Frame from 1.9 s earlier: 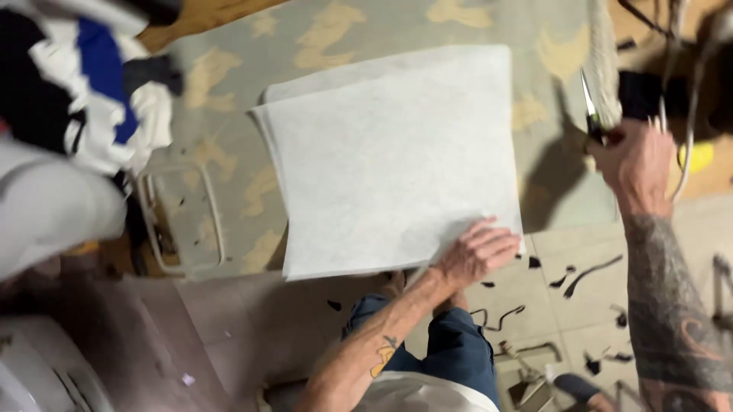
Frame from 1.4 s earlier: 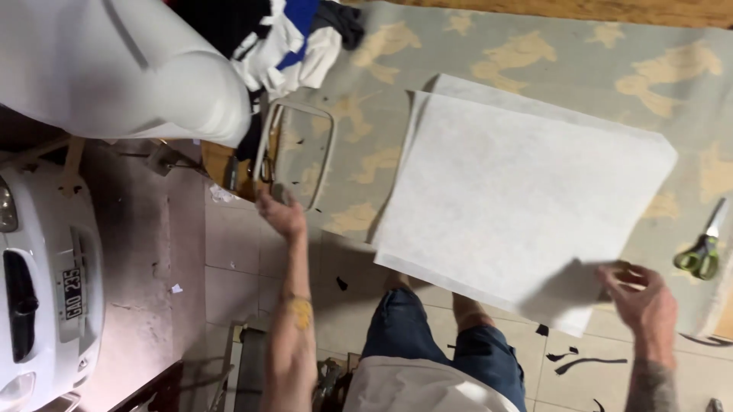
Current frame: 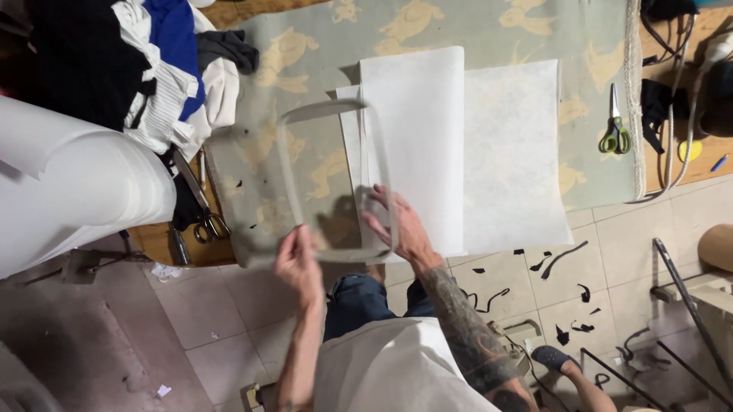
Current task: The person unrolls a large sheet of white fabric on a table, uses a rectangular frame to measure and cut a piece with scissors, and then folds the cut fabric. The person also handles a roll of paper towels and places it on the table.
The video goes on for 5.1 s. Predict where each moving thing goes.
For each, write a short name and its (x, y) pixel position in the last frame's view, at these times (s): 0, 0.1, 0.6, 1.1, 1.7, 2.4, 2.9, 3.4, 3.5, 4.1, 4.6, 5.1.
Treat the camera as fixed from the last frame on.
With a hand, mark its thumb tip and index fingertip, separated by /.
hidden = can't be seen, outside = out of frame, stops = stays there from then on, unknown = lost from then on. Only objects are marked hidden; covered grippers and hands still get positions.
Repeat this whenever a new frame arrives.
gray rectangular hoop frame: (338, 181) (383, 165) (409, 160) (406, 159) (415, 161) (418, 159) (421, 160) (425, 159) (425, 159) (429, 162) stops
white fabric sheet with center crease: (412, 151) (408, 147) (408, 147) (408, 147) (411, 143) (425, 142) (426, 143) (426, 145) (426, 143) (431, 147) (434, 151) (435, 152)
left hand: (307, 230)/(305, 226) (343, 212)/(340, 208) (374, 194)/(370, 192) (379, 203)/(369, 186) (383, 203)/(377, 184) (383, 193)/(378, 184) (388, 194)/(383, 185) (389, 189)/(385, 185) (387, 189)/(381, 182) (387, 186)/(380, 178) (393, 179)/(387, 177) (391, 182)/(380, 179)
right hand: (373, 213)/(371, 197) (406, 207)/(410, 188) (458, 194)/(450, 184) (452, 182)/(461, 175) (460, 175)/(465, 177) (474, 177)/(478, 172) (473, 175)/(475, 175) (471, 176)/(478, 177) (470, 176)/(479, 176) (473, 178)/(480, 176) (479, 177)/(482, 174) (482, 178)/(489, 174)

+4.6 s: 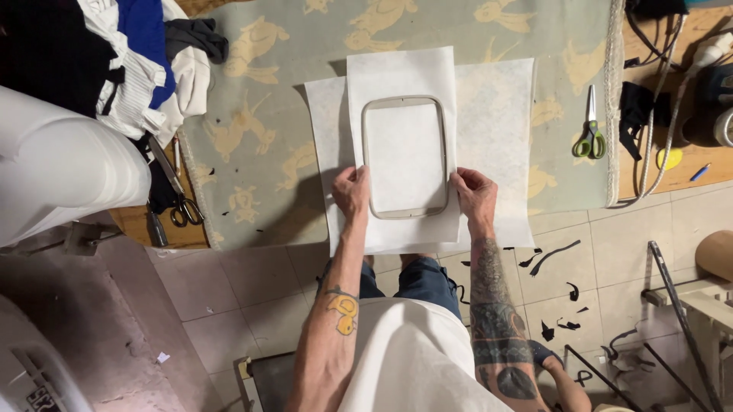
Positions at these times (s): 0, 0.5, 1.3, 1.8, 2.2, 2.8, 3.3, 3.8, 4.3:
gray rectangular hoop frame: (405, 157) (406, 159) (406, 159) (404, 161) (404, 162) (404, 162) (384, 167) (241, 191) (247, 185)
white fabric sheet with center crease: (403, 147) (405, 147) (404, 148) (403, 148) (403, 148) (403, 148) (404, 157) (394, 160) (359, 171)
left hand: (365, 172)/(361, 170) (363, 175)/(354, 171) (358, 178)/(352, 172) (363, 176)/(363, 172) (367, 175)/(365, 171) (367, 177)/(364, 174) (344, 181)/(338, 175) (212, 208)/(205, 204) (332, 190)/(319, 182)
right hand: (449, 174)/(454, 171) (453, 176)/(461, 171) (451, 181)/(459, 176) (453, 183)/(451, 176) (445, 184)/(450, 179) (442, 184)/(450, 180) (445, 181)/(450, 177) (352, 218)/(364, 198) (376, 226)/(377, 215)

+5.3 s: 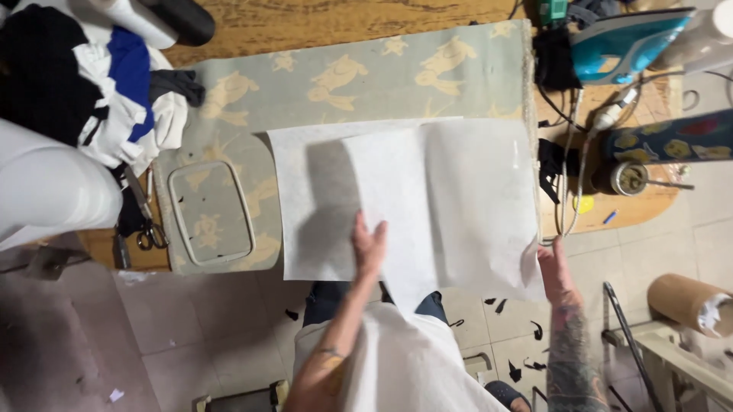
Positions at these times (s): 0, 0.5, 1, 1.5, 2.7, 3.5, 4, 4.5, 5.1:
white fabric sheet with center crease: (441, 208) (372, 202) (373, 201) (369, 159) (343, 32) stops
white fabric sheet: (338, 204) (338, 204) (373, 202) (366, 159) hidden hidden hidden hidden hidden
long white fabric sheet: (48, 185) (48, 185) (48, 185) (48, 185) outside outside (182, 208) (444, 183) (486, 173)
left hand: (383, 223)/(365, 210) (295, 209)/(283, 207) (296, 205)/(284, 204) (283, 165)/(273, 158) (65, 210)/(49, 192) outside outside (246, 203)/(242, 205) (305, 232)/(289, 233)
right hand: (541, 242)/(523, 245) (456, 231)/(460, 226) (452, 223)/(470, 215) (443, 177)/(454, 182) (408, 78)/(407, 82) outside (262, 223)/(269, 205) (624, 211)/(621, 198) (678, 179)/(652, 167)

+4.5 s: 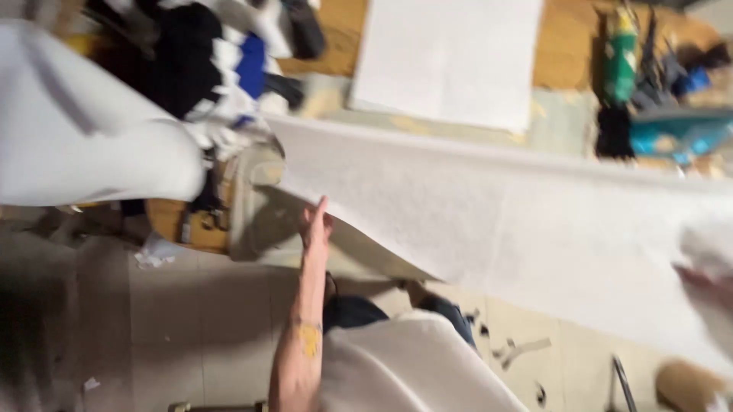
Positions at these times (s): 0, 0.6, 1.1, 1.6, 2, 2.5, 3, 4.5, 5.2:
long white fabric sheet: (504, 217) (552, 214) (452, 204) (449, 203) (441, 199) (442, 203) (444, 199) (436, 199) (435, 198)
left hand: (323, 200)/(313, 203) (368, 239)/(349, 238) (363, 254)/(355, 237) (364, 178)/(365, 180) (373, 169)/(367, 155) (367, 159)/(358, 137) (367, 254)/(356, 255) (353, 165)/(347, 161) (378, 213)/(376, 180)
right hand: (680, 269)/(676, 257) outside/(729, 228) (407, 214)/(412, 197) (426, 254)/(426, 234) (447, 261)/(442, 243) (458, 266)/(453, 250) (453, 266)/(450, 248) (452, 262)/(453, 238) (452, 264)/(452, 237)

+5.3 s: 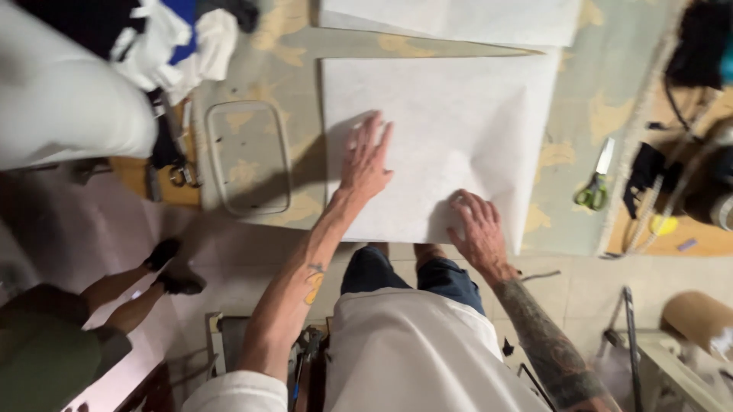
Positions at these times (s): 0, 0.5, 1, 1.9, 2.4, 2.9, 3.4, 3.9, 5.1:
long white fabric sheet: (433, 151) (424, 147) (432, 151) (433, 137) (443, 120) (443, 126) (434, 157) (436, 157) (442, 138)
left hand: (389, 173)/(391, 126) (423, 184)/(431, 115) (420, 185)/(428, 116) (337, 207)/(324, 195) (346, 178)/(344, 173) (340, 193)/(334, 186) (335, 218)/(325, 205) (332, 219)/(324, 205) (544, 132)/(551, 83)
right hand: (448, 230)/(450, 202) (463, 191)/(466, 164) (527, 169)/(538, 134) (518, 194)/(544, 164) unknown

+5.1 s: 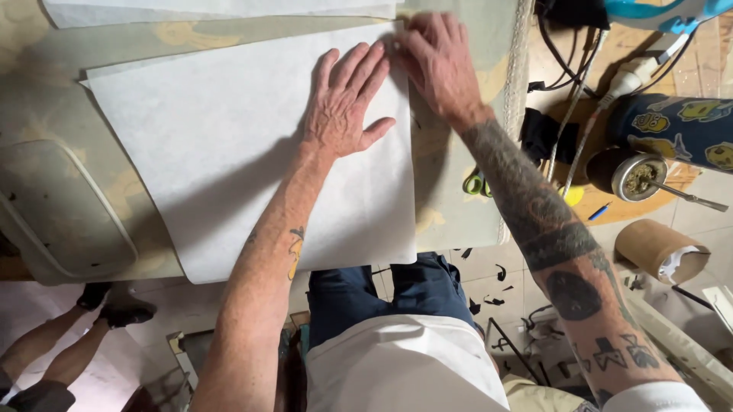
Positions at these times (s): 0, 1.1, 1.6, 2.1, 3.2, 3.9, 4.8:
green-handled scissors: (478, 177) (478, 177) (478, 177) (478, 177) (479, 178) (411, 289) (407, 272)
long white fabric sheet: (269, 154) (290, 147) (275, 145) (296, 148) (331, 183) (362, 193) (350, 186)
left hand: (394, 123)/(387, 60) (406, 137)/(394, 61) (382, 123)/(383, 56) (398, 131)/(393, 59) (413, 275)/(416, 255) (411, 261)/(419, 250) (424, 258)/(423, 251)
right hand: (393, 58)/(401, 41) (395, 213)/(399, 185) (384, 76)/(391, 34) (414, 191)/(402, 180) (479, 203)/(486, 205) (421, 314)/(397, 300) (421, 292)/(398, 288)

